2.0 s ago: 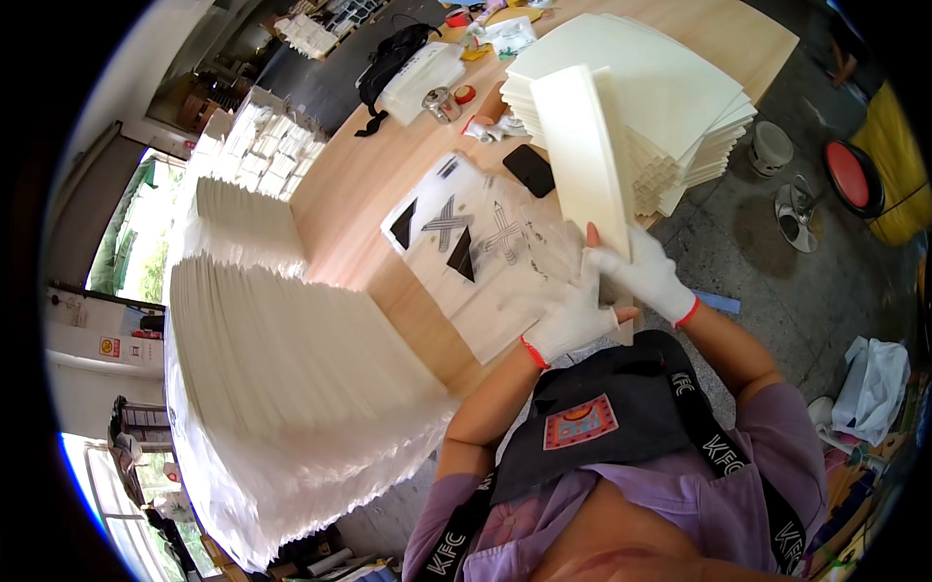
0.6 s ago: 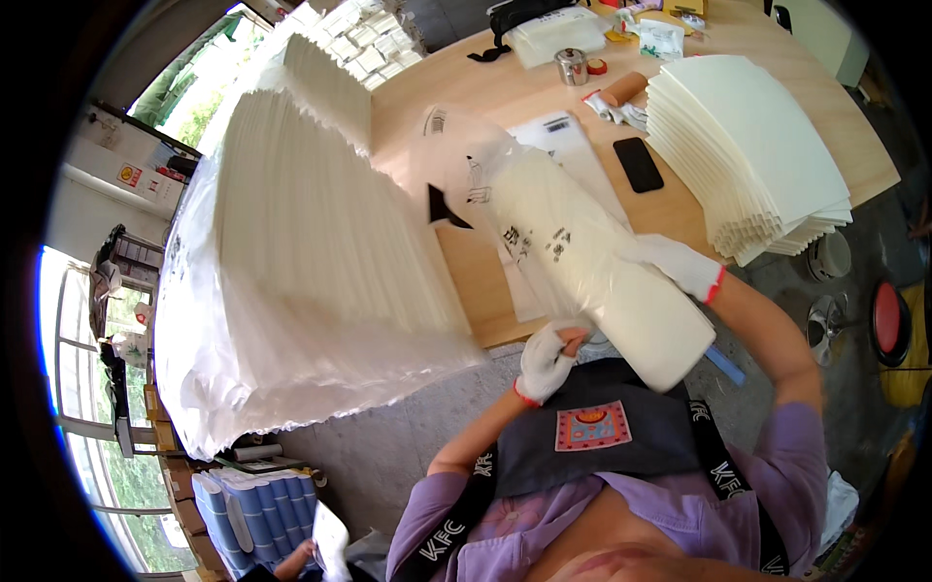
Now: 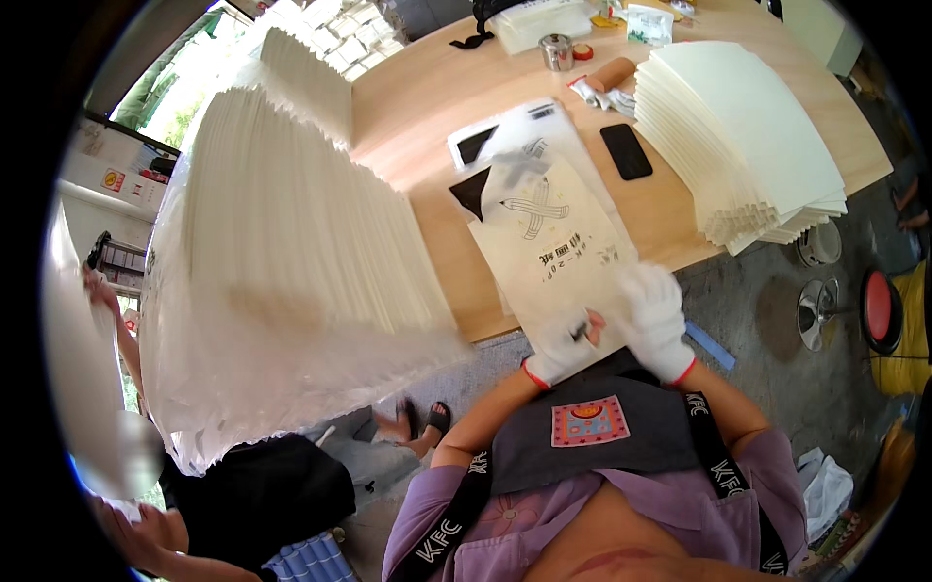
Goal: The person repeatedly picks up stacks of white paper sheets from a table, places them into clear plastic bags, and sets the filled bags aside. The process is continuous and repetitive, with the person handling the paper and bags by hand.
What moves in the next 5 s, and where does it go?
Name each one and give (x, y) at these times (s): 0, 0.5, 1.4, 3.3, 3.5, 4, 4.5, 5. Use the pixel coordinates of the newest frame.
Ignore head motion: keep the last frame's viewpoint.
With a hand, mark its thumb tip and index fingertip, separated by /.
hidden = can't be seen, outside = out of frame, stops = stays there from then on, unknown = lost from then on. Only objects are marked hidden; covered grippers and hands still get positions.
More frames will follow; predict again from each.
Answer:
bundle of white paper sheets: (553, 262) (559, 289) (543, 243) (291, 262) (291, 262) (291, 262) hidden hidden
clear printed plastic bag: (546, 240) (557, 283) (543, 257) (290, 272) (290, 272) (290, 272) hidden hidden
clear printed plastic bag: hidden hidden hidden (530, 203) (540, 199) (554, 197) (559, 189) (592, 208)
left hand: (594, 334)/(597, 328) (508, 371)/(499, 379) (494, 401)/(487, 399) (489, 339)/(487, 332) (568, 268)/(559, 262) (561, 240)/(559, 243) (587, 211)/(587, 198) (654, 261)/(658, 247)
right hand: (620, 302)/(623, 280) (653, 366)/(658, 363) (607, 280)/(595, 283) (521, 339)/(531, 358) (600, 341)/(599, 359) (588, 248)/(586, 265) (620, 241)/(616, 255) (642, 271)/(639, 262)

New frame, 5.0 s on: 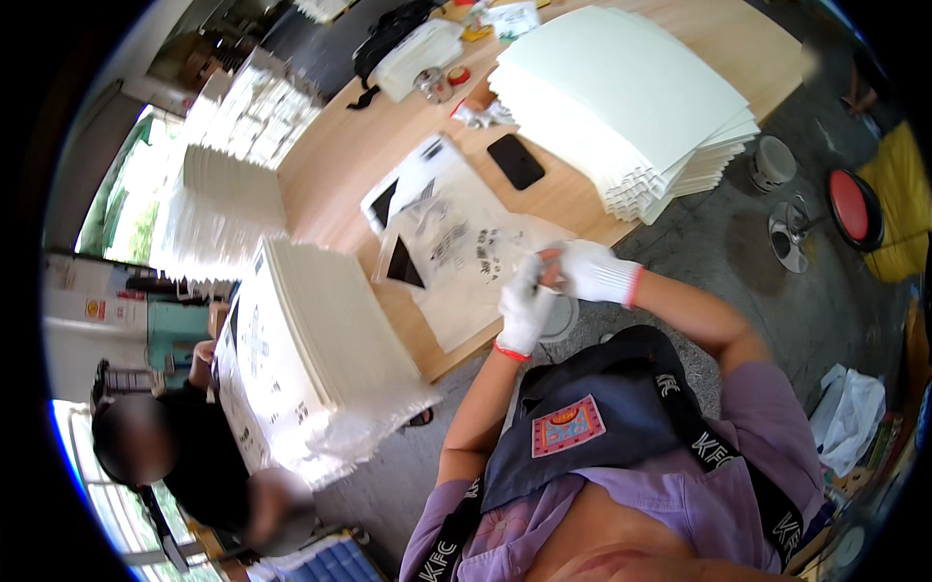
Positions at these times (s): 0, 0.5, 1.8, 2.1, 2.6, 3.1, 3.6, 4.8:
bundle of white paper sheets: (641, 80) (644, 78) (541, 277) (490, 251) (499, 309) (487, 305) (488, 269) (261, 377)
clear printed plastic bag: (466, 244) (470, 242) (408, 276) (434, 250) (465, 288) (481, 313) (490, 281) (263, 387)
left hand: (550, 268)/(552, 252) (596, 189)/(597, 181) (521, 330)/(512, 302) (541, 275)/(547, 254) (499, 355)/(494, 355) (487, 393)/(482, 397) (480, 351)/(485, 354) (286, 453)/(278, 442)
right hand: (550, 277)/(548, 269) (671, 152)/(678, 146) (569, 272)/(560, 265) (508, 261)/(494, 247) (561, 274)/(565, 260) (598, 333)/(610, 330) (586, 284)/(580, 286) (374, 436)/(339, 425)

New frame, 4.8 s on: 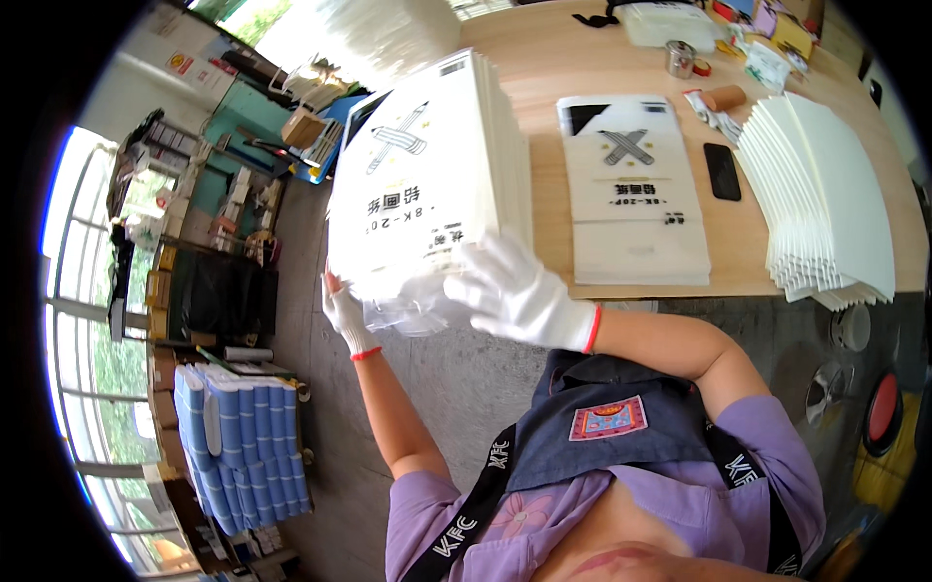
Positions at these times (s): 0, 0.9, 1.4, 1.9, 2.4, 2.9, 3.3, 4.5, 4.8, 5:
bundle of white paper sheets: (842, 189) (842, 189) (842, 189) (842, 189) (852, 204) (858, 197) (777, 260) (684, 251) (672, 252) (651, 272)
clear printed plastic bag: (632, 182) (664, 189) (697, 204) (756, 240) (759, 219) (765, 235) (721, 225) (716, 192) (682, 204) (668, 242)
left hand: (330, 275)/(326, 259) (630, 236)/(629, 237) (652, 166)/(650, 144) (744, 338)/(759, 334) (756, 249)/(758, 245) (789, 249)/(791, 243) (723, 221)/(727, 229) (716, 280)/(735, 268) (687, 268)/(697, 263) (661, 331)/(665, 326)
right hand: (480, 317)/(457, 283) (664, 320)/(656, 313) (694, 264)/(695, 282) (676, 252)/(676, 248) (830, 269)/(843, 258) (851, 257)/(855, 258) (843, 322)/(841, 304) (709, 260)/(694, 258) (675, 304)/(682, 280) (722, 302)/(727, 288)

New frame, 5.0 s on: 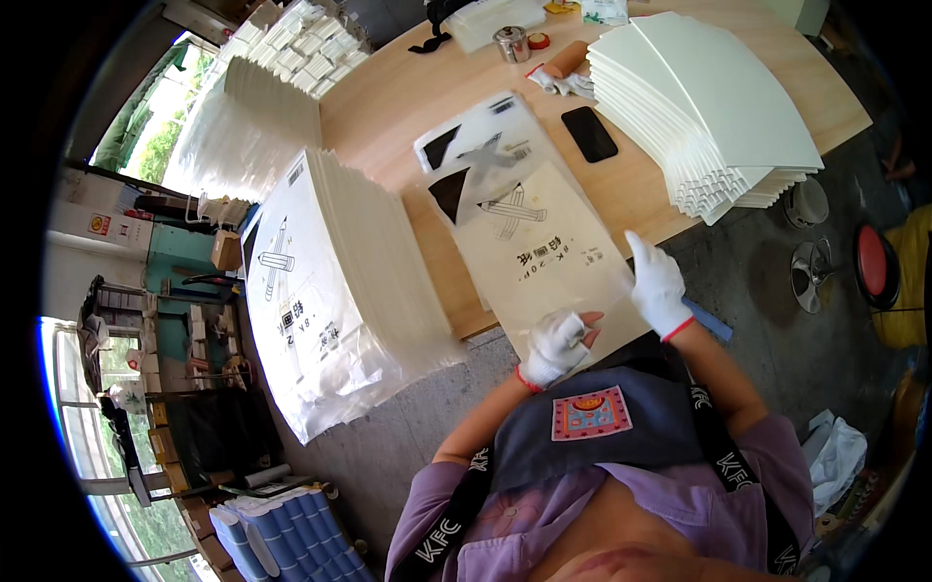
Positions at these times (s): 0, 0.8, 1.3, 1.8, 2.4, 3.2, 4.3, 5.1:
bundle of white paper sheets: (548, 269) (542, 230) (505, 237) (286, 280) stops
clear printed plastic bag: (532, 244) (545, 242) (513, 250) (287, 293) stops
clear printed plastic bag: hidden hidden hidden (492, 192) (492, 192) (505, 191) (560, 225) (585, 181)
left hand: (581, 320)/(582, 314) (522, 370)/(517, 368) (506, 303)/(497, 287) (268, 375)/(262, 365) (314, 371)/(319, 356) (532, 251)/(529, 253) (652, 286)/(680, 270) (684, 160)/(690, 162)
right hand: (631, 263)/(631, 246) (662, 333)/(672, 335) (593, 290)/(580, 291) (350, 300)/(391, 301) (447, 294)/(449, 295) (601, 311)/(593, 312) (555, 234)/(554, 228) (722, 160)/(730, 156)

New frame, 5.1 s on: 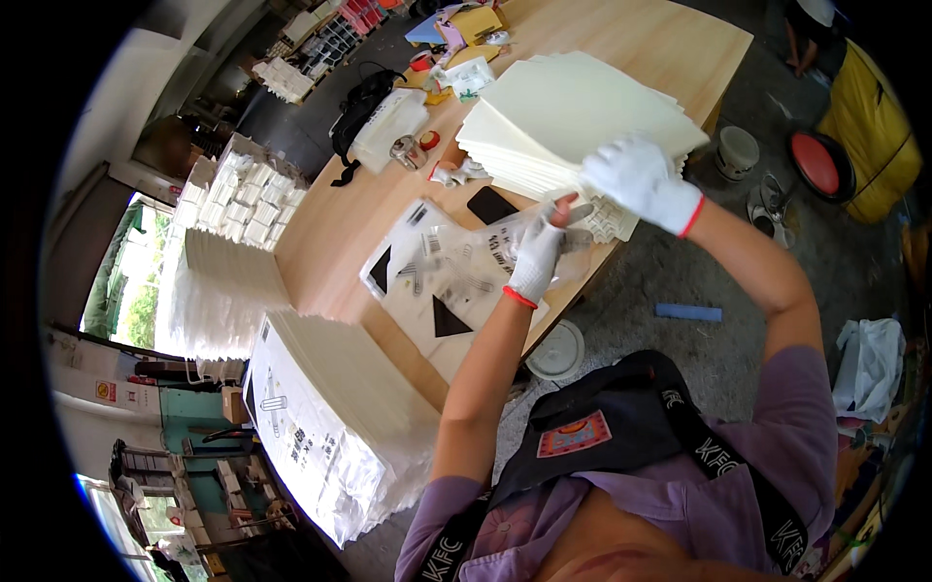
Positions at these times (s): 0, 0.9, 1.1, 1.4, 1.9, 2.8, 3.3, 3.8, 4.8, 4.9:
bundle of white paper sheets: (585, 116) (528, 254) (541, 295) (521, 319) (491, 286) (501, 329) (493, 312) (349, 371) (287, 422) (287, 422)
clear printed plastic bag: (488, 265) (452, 300) (435, 305) (427, 325) (446, 287) (493, 336) (502, 322) (359, 383) (293, 430) (293, 430)
left hand: (562, 204)/(575, 199) (396, 272)/(403, 246) (521, 330)/(511, 281) (524, 372)/(532, 355) (557, 305)/(566, 288) (509, 434)/(503, 442) (498, 426)/(506, 427) (355, 487)/(351, 480) outside/(633, 569) outside/(664, 542)
right hand: (593, 186)/(600, 176) (614, 294)/(618, 271) (586, 306)/(596, 291) (540, 311)/(538, 316) (524, 324)/(515, 310) (609, 373)/(618, 371) (607, 316)/(614, 326) (463, 377)/(459, 389) (486, 409)/(494, 418) (497, 401)/(504, 410)

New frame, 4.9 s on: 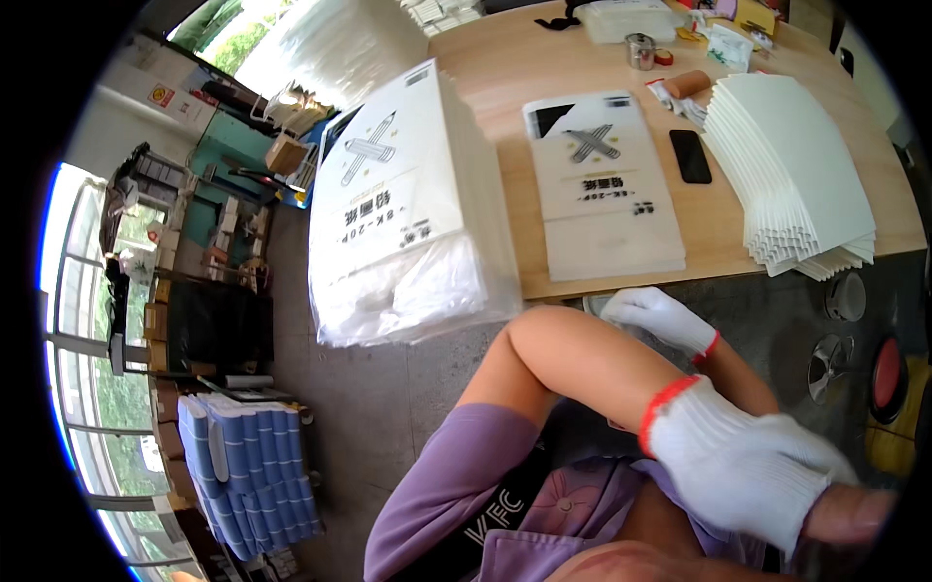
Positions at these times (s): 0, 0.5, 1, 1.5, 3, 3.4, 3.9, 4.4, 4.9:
bundle of white paper sheets: (813, 157) (813, 157) (813, 157) (813, 157) (780, 209) (747, 212) (696, 261) (643, 209) (637, 248)
clear printed plastic bag: (603, 180) (602, 180) (614, 185) (618, 172) (646, 206) (653, 223) (630, 198) (628, 167) (615, 192)
left hand: (778, 563)/(823, 520) (603, 257)/(598, 247) (619, 243)/(619, 241) (626, 193)/(628, 192) (731, 199)/(737, 200) (729, 298)/(732, 228) (697, 275)/(712, 225) (707, 247)/(718, 231) (618, 265)/(627, 255)
right hand: (615, 308)/(609, 321) (742, 305)/(729, 285) (633, 458)/(612, 404) (651, 222)/(651, 229) (772, 289)/(783, 266) (753, 266)/(756, 241) (736, 297)/(743, 291) (666, 245)/(657, 243) (692, 224)/(696, 213)

